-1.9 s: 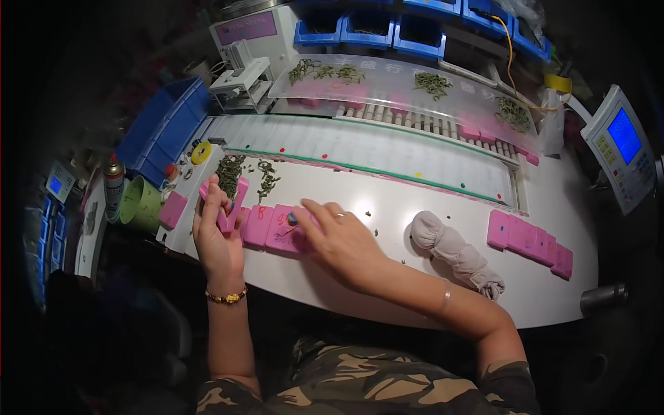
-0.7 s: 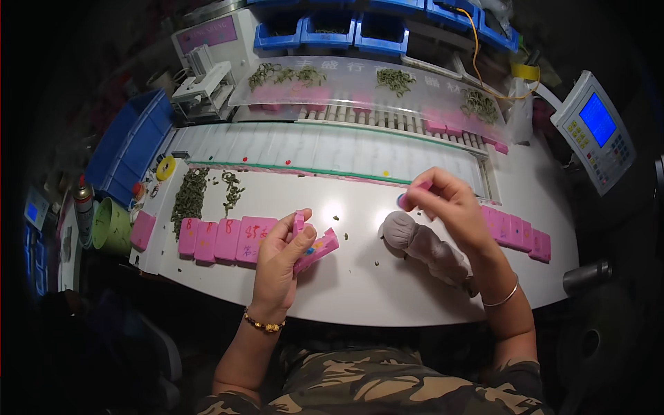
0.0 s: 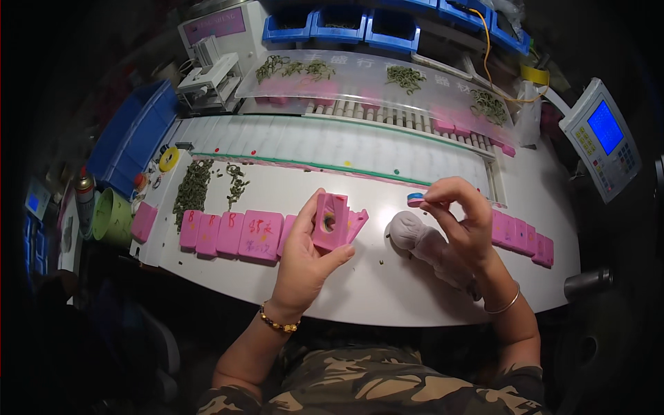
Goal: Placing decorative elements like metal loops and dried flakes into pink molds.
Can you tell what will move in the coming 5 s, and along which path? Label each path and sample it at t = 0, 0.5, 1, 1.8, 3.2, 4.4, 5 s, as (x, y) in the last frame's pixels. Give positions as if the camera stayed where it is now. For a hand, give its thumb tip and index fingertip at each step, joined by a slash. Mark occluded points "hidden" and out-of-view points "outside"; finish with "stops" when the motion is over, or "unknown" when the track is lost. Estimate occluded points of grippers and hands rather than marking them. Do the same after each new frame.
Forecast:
pink mold with round hole: (335, 222) (355, 229) (370, 236) (384, 253) (385, 253) (392, 250) (407, 263)
small pink and blue mold insert: (417, 199) (393, 229) hidden hidden (374, 235) hidden hidden
left hand: (352, 248)/(323, 194) (367, 255)/(347, 190) (373, 260)/(373, 207) (371, 259)/(377, 237) (343, 216)/(384, 233) (358, 235)/(381, 236) (380, 286)/(385, 249)
right hand: (422, 207)/(424, 206) (399, 233)/(398, 229) (380, 250)/(381, 236) (379, 262)/(382, 244) (395, 241)/(399, 229) (397, 244)/(385, 232) (393, 273)/(395, 247)

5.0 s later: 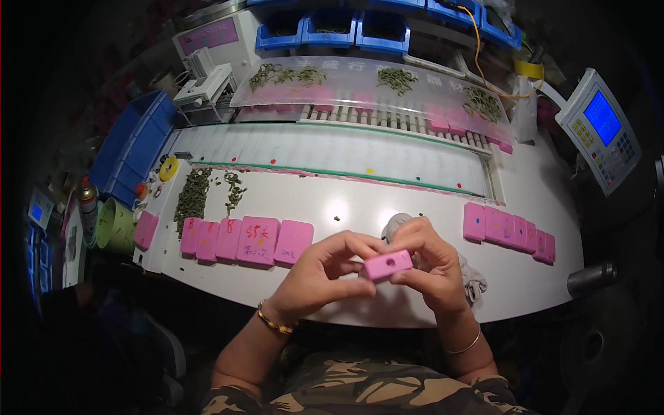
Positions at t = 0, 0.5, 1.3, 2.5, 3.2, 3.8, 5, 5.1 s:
pink mold with round hole: (388, 266) (256, 139) (193, 138) (193, 138) (193, 138) (193, 138) hidden hidden
pink mold with blue writing: (294, 243) (294, 243) (341, 235) (343, 251) (338, 243) (362, 270) (356, 258) (350, 248)
dark green branched wax piece: hidden hidden hidden (338, 239) (365, 247) (367, 231) (374, 232) (373, 227)
left hand: (372, 289)/(377, 252) (265, 148)/(252, 138) (323, 234)/(342, 219) (326, 211)/(337, 226) (313, 198)/(333, 208) (366, 239)/(361, 233) (365, 243)/(365, 229) (360, 237)/(359, 218)
right hand: (385, 275)/(387, 249) (351, 269)/(351, 216) (346, 266)/(355, 198) (349, 284)/(347, 259) (383, 249)/(388, 241) (390, 235)/(392, 226) (382, 228)/(381, 233) (389, 223)/(386, 228)

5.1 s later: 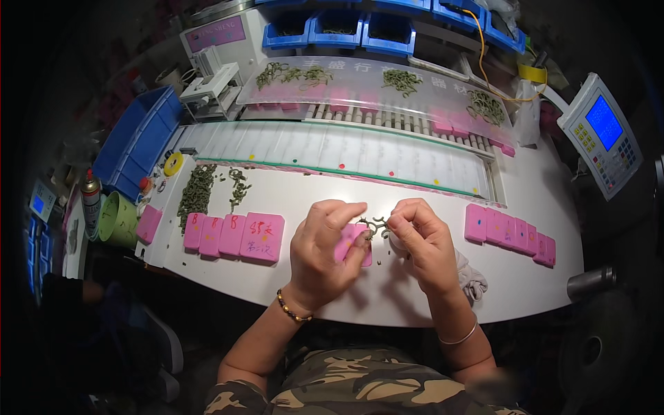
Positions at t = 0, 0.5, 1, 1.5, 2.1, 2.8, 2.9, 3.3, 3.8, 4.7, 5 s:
pink mold with blue writing: (353, 245) (351, 255) (350, 260) (341, 261) (376, 245) (361, 236) (362, 240) (368, 268) (366, 249) (360, 224) (397, 238)
twisted gray cloth pouch: (461, 270) (461, 270) (461, 270) (461, 270) (461, 270) (418, 242) (430, 227) (395, 246) (393, 255) (438, 244) (468, 259)
dark green branched wax piece: (376, 225) (383, 217) (403, 231) hidden hidden hidden hidden hidden hidden hidden hidden
left hand: (363, 234)/(363, 215) (353, 232)/(355, 215) (355, 230)/(360, 223) (352, 232)/(359, 231) (359, 212)/(390, 221) (338, 187)/(384, 205) (342, 191)/(384, 207) (347, 201)/(383, 222) (342, 196)/(375, 187) (324, 197)/(359, 203) (381, 241)/(380, 225)
right hand: (392, 221)/(389, 226) (402, 218)/(403, 217) (418, 216)/(424, 215) outside (377, 279)/(360, 260) (427, 263)/(413, 229) (438, 249)/(421, 217) (408, 263)/(380, 240) (408, 272)/(378, 250) (431, 253)/(425, 219) (393, 250)/(400, 233)

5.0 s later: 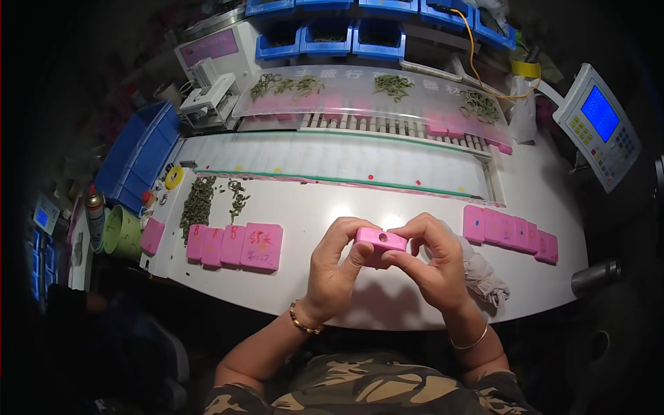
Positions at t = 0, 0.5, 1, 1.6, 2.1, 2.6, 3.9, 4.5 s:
pink mold with blue writing: (380, 246) (351, 181) (285, 141) (247, 144) stops
wide pink mold with red and blue writing: (261, 247) (261, 247) (261, 247) (352, 277) (381, 281) (378, 250) (363, 292) (361, 293)
left hand: (373, 247)/(373, 231) (358, 202)/(344, 180) (296, 150)/(279, 135) (344, 301)/(367, 239) (392, 310)/(396, 226) (366, 259)/(384, 215) (362, 248)/(379, 255) (364, 262)/(376, 264)
right hand: (386, 256)/(392, 239) (394, 248)/(401, 215) (395, 280)/(394, 250) (375, 291)/(371, 251) (386, 306)/(385, 240) (377, 287)/(392, 255) (400, 265)/(400, 259) (384, 277)/(380, 271)

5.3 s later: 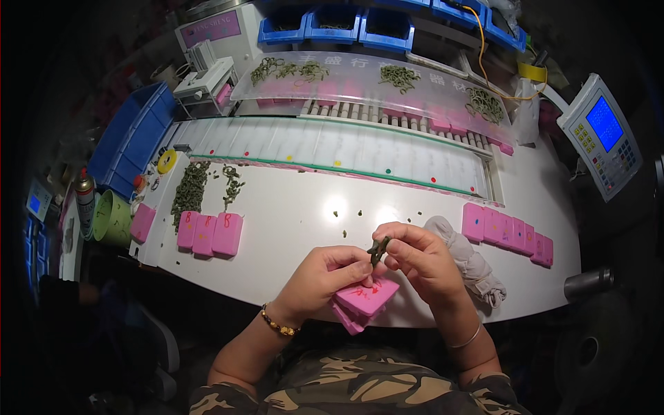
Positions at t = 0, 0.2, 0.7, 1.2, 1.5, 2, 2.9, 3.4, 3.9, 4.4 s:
wide pink mold with red and blue writing: (364, 301) (359, 297) (276, 278) (98, 241) (250, 248) (372, 237) (389, 243) (367, 244) (371, 220) (355, 232)
twisted gray cloth pouch: (466, 262) (466, 262) (466, 262) (466, 262) (466, 262) (466, 262) (400, 239) (482, 212) (385, 262) (402, 262)
dark green looped wax piece: (378, 251) (376, 247) (283, 227) hidden hidden hidden hidden hidden hidden hidden
left hand: (368, 263)/(379, 269) (365, 264)/(373, 271) (280, 249)/(278, 249) (88, 212)/(85, 206) (225, 211)/(243, 181) (350, 194)/(388, 209) (362, 190)/(399, 212) (338, 198)/(380, 221) (346, 232)/(367, 192) (347, 223)/(360, 186)
right hand: (391, 246)/(379, 241) (388, 241)/(372, 228) (377, 249)/(365, 231) (369, 266)/(359, 245) (351, 304)/(342, 271) (385, 277)/(369, 255) (407, 263)/(381, 243) (473, 237)/(479, 207) (401, 293)/(373, 264) (419, 285)/(393, 260)

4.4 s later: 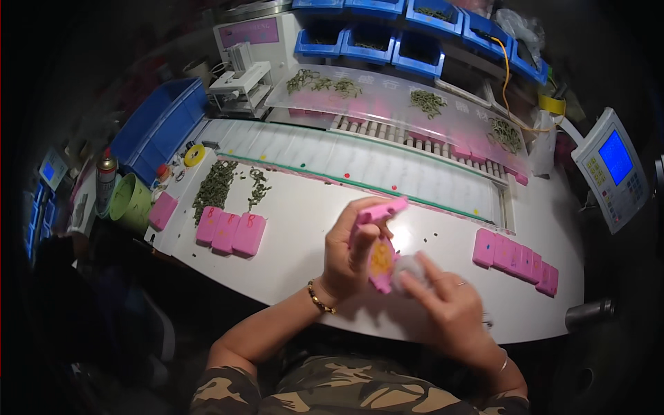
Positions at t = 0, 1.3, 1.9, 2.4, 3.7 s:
wide pink mold with red and blue writing: (379, 244) (398, 216) (329, 137) (292, 133) (292, 133)
narrow pink mold marked B: (207, 226) (207, 226) (207, 226) (211, 223) (351, 283)
narrow pink mold marked B: (248, 234) (248, 234) (248, 234) (248, 234) (406, 281)
twisted gray cloth pouch: (417, 278) (481, 282) stops
left hand: (373, 234)/(386, 202) (402, 241)/(388, 211) (339, 147)/(321, 132) (224, 213)/(211, 195) (303, 196)/(312, 187)
right hand: (430, 301)/(409, 275) (427, 256)/(434, 234) (396, 320)/(416, 265) (304, 240)/(314, 192) (395, 306)/(408, 263)

